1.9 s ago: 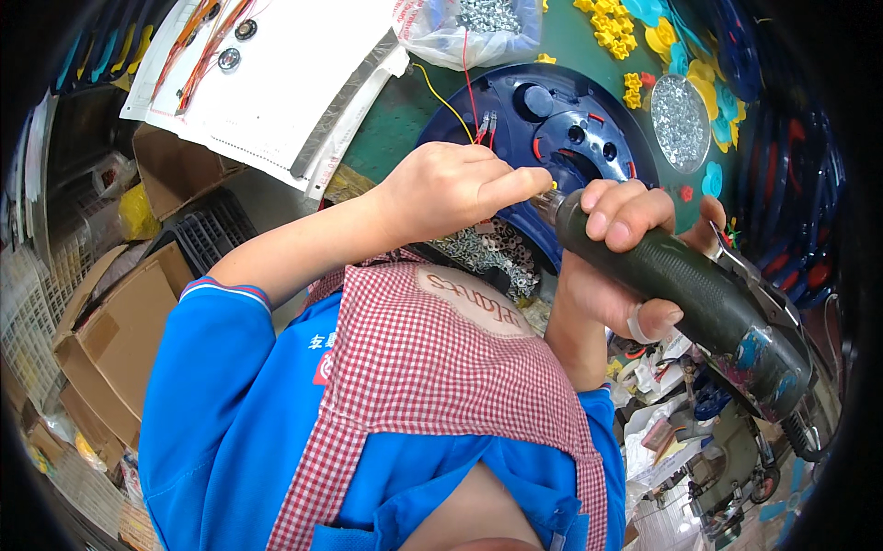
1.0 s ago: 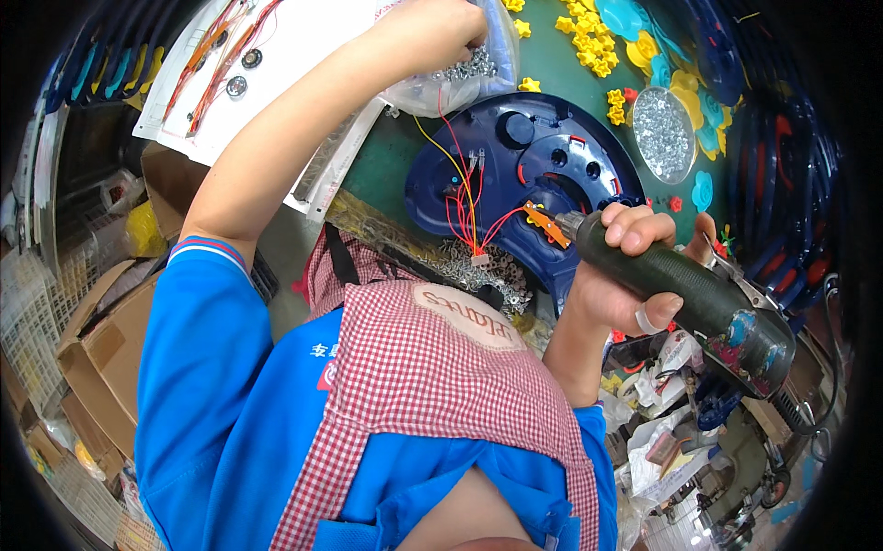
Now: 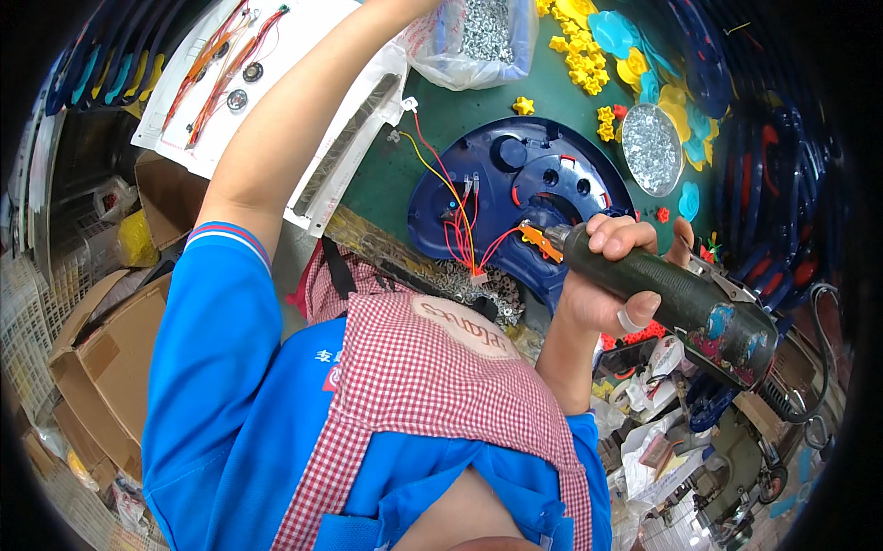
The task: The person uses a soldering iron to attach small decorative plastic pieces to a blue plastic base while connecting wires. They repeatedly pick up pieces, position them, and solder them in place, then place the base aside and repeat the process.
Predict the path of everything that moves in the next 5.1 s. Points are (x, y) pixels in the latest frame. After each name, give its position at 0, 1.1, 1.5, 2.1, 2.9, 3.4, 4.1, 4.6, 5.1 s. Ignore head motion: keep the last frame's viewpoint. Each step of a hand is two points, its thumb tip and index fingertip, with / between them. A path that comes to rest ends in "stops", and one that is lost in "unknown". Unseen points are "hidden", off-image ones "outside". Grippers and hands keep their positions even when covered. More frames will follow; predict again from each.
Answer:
dark green electric screwdriver: (666, 292) (615, 289) (580, 250) (577, 231) (665, 322) (659, 334) (661, 332) (667, 369) (641, 374)
navy crescent-shaped plastic base: (531, 186) (526, 189) (528, 173) (530, 169) (545, 213) stops
plastic bag of screws: (473, 37) (488, 57) stops
wire harness with orange circuit board: (475, 251) (475, 251) (475, 251) (475, 251) (475, 251) (475, 251) (475, 251) (522, 246) (507, 217)
left hand: outside (449, 197)/(450, 187) (469, 179)/(474, 167) (465, 171)/(476, 163) (507, 84)/(500, 72) (499, 255)/(509, 240) (500, 257)/(514, 240) (510, 228)/(528, 214) (545, 266)/(557, 253)
right hand: (657, 315)/(681, 210) (629, 366)/(665, 205) (546, 277)/(569, 162) (538, 251)/(570, 134) (656, 360)/(687, 248) (642, 404)/(688, 258) (652, 388)/(685, 255) (654, 386)/(691, 315) (627, 377)/(659, 326)

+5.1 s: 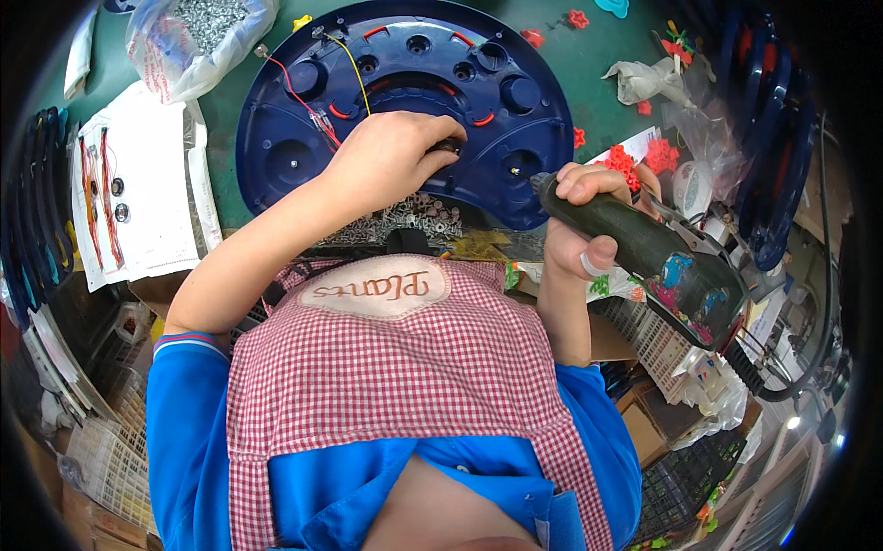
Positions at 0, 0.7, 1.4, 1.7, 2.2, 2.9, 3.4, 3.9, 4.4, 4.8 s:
dark green electric screwdriver: (639, 241) (644, 218) (647, 202) (649, 201) (687, 5) (707, 153) (698, 176) (705, 167) (690, 129) (676, 103)
wire harness with orange circuit board: (362, 138) (426, 140) (454, 126) (456, 127) (428, 157) (422, 161) (422, 161) (424, 156) stops
left hand: (450, 157)/(460, 134) (492, 64)/(490, 40) (507, 47)/(503, 32) (509, 48)/(510, 36) (481, 82)/(472, 38) (493, 96)/(492, 78) (485, 121)/(476, 101) (481, 93)/(493, 58) (474, 90)/(485, 64) (478, 87)/(485, 63)
right hand: (607, 257)/(641, 159) (608, 245)/(625, 109) (618, 214)/(625, 101) (625, 212)/(630, 101) outside (729, 213)/(720, 63) (720, 264)/(720, 84) (725, 200)/(724, 91) (678, 124)/(677, 36) (638, 81)/(645, 16)

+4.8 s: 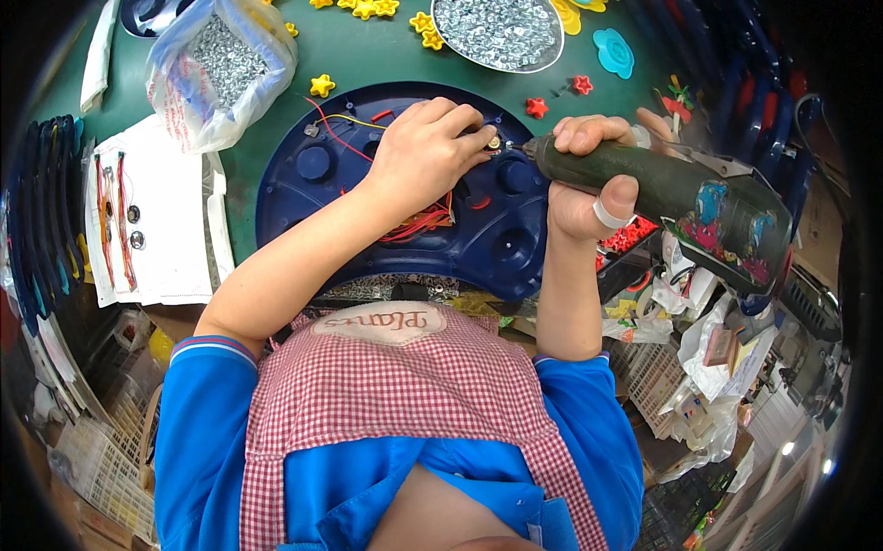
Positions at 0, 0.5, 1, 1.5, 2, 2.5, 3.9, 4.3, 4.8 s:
dark green electric screwdriver: (662, 189) (682, 188) (676, 219) (667, 237) (664, 225) (647, 161) (676, 222) stops
wire harness with orange circuit board: (430, 218) (426, 220) (426, 220) (426, 220) (426, 220) (426, 220) (426, 187) (448, 192) (437, 180)
left hand: (481, 154)/(489, 133) (498, 32)/(495, 25) (504, 100)/(507, 81) (477, 172)/(471, 153) (483, 171)/(471, 150) (446, 155)/(447, 142) (425, 191)/(433, 192) (410, 179)/(402, 162) (401, 176)/(388, 156)
right hand: (624, 186)/(644, 97) (667, 204)/(670, 91) (671, 246)/(676, 121) (669, 309)/(682, 131) (668, 289)/(677, 123) (602, 167)/(614, 55) (435, 211)/(433, 194) (442, 165)/(421, 152) (421, 159)/(400, 151)

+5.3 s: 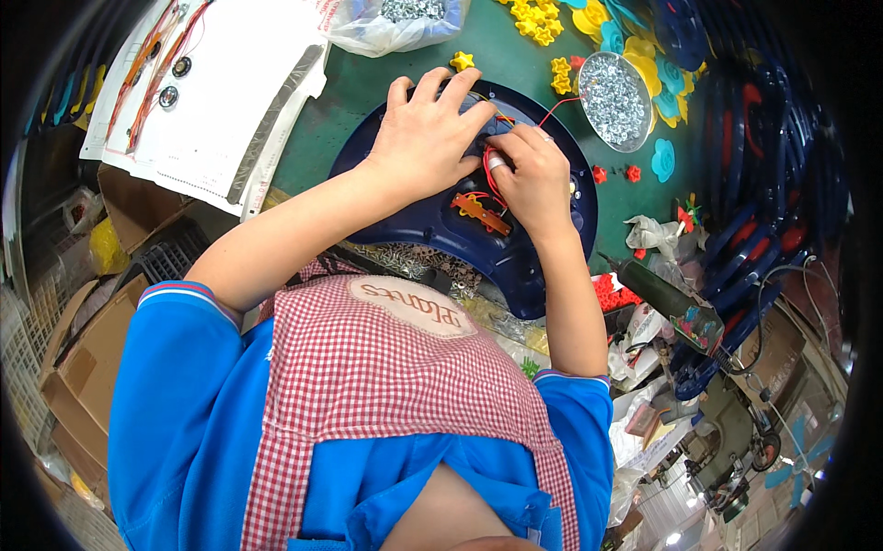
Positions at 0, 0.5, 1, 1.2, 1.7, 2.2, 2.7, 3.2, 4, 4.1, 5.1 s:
wire harness with orange circuit board: (494, 182) (516, 188) (512, 193) (505, 190) (499, 198) (502, 194) hidden hidden hidden hidden hidden
turquoise plastic flower: (662, 160) (662, 160) (662, 160) (662, 160) (662, 160) (662, 160) (662, 160) (662, 159) (652, 150) (664, 158) (521, 262)
left hand: (469, 153)/(489, 107) (470, 161)/(479, 142) (484, 157)/(499, 147) (491, 155)/(511, 141) (415, 236)/(445, 204) unknown
right hand: (495, 153)/(495, 144) (538, 160)/(537, 152) (546, 173)/(549, 159) (541, 164)/(542, 144) (543, 193)/(547, 180) (549, 188)/(557, 176) (575, 186)/(578, 171) (654, 157)/(672, 156) (662, 159)/(663, 161) (670, 165)/(672, 167) (669, 113)/(684, 120)

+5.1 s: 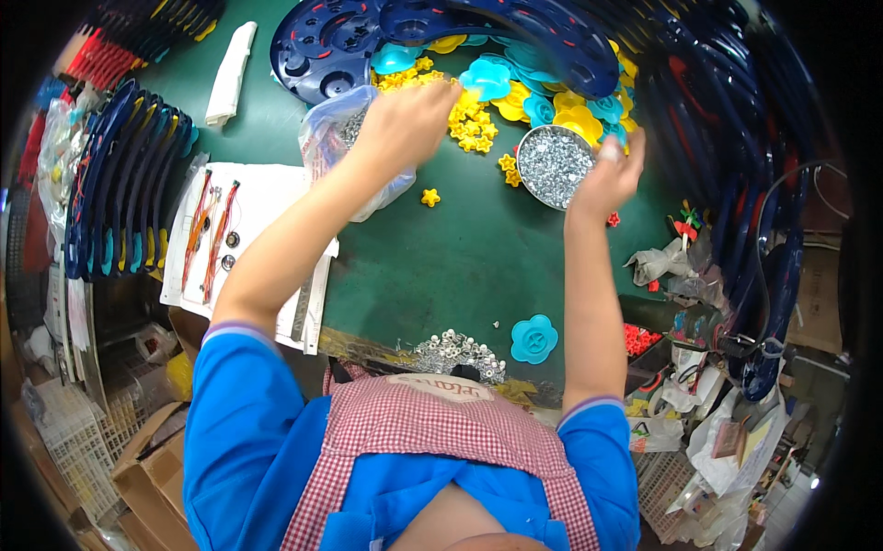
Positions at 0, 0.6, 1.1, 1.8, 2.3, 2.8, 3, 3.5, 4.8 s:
navy crescent-shaped plastic base: (517, 25) (487, 101) (475, 274) (481, 269) stops
yellow plastic flower: (462, 94) (401, 284) hidden hidden hidden hidden hidden hidden hidden
small yellow star button: hidden hidden hidden hidden hidden hidden (471, 122) (482, 258) (474, 287)
small red star button: hidden hidden (610, 215) (610, 215) (610, 215) (610, 215) (610, 215) (546, 258) (494, 295)
left hand: (430, 120)/(450, 96) (261, 204)/(315, 161) (357, 276)/(344, 222) (376, 267)/(365, 217) (379, 263)/(373, 238) (402, 232)/(391, 195) (452, 145)/(448, 143) (478, 254)/(485, 238) (447, 356)/(451, 351)
right hand: (607, 145)/(627, 140) (606, 226)/(605, 196) (552, 345)/(587, 295) (552, 338)/(588, 305) (567, 331)/(598, 298) (581, 321)/(606, 289) (613, 243)/(619, 220) (547, 266)/(551, 250) (498, 320)/(501, 315)

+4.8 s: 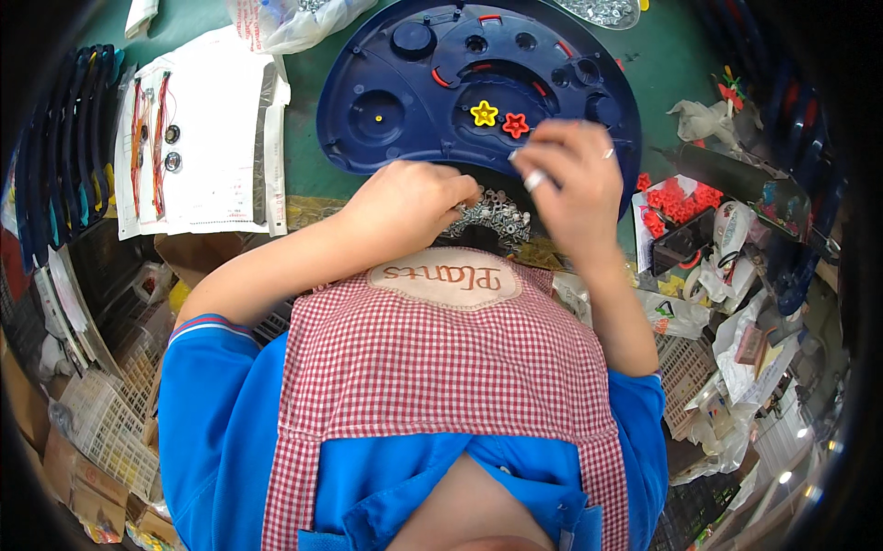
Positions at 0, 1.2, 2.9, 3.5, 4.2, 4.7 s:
dark green electric screwdriver: (735, 180) (735, 180) (751, 228) (734, 259) (659, 257) (680, 255)
wire harness with orange circuit board: (159, 138) (159, 138) (89, 139) (215, 108) (386, 114) (401, 107)
left hand: (457, 209)/(462, 203) (484, 105)/(485, 102) unknown
right hand: (523, 160)/(526, 154) (548, 134)/(553, 121) (740, 213)/(752, 175) (717, 283)/(731, 170) (628, 283)/(654, 150) (668, 305)/(694, 151)

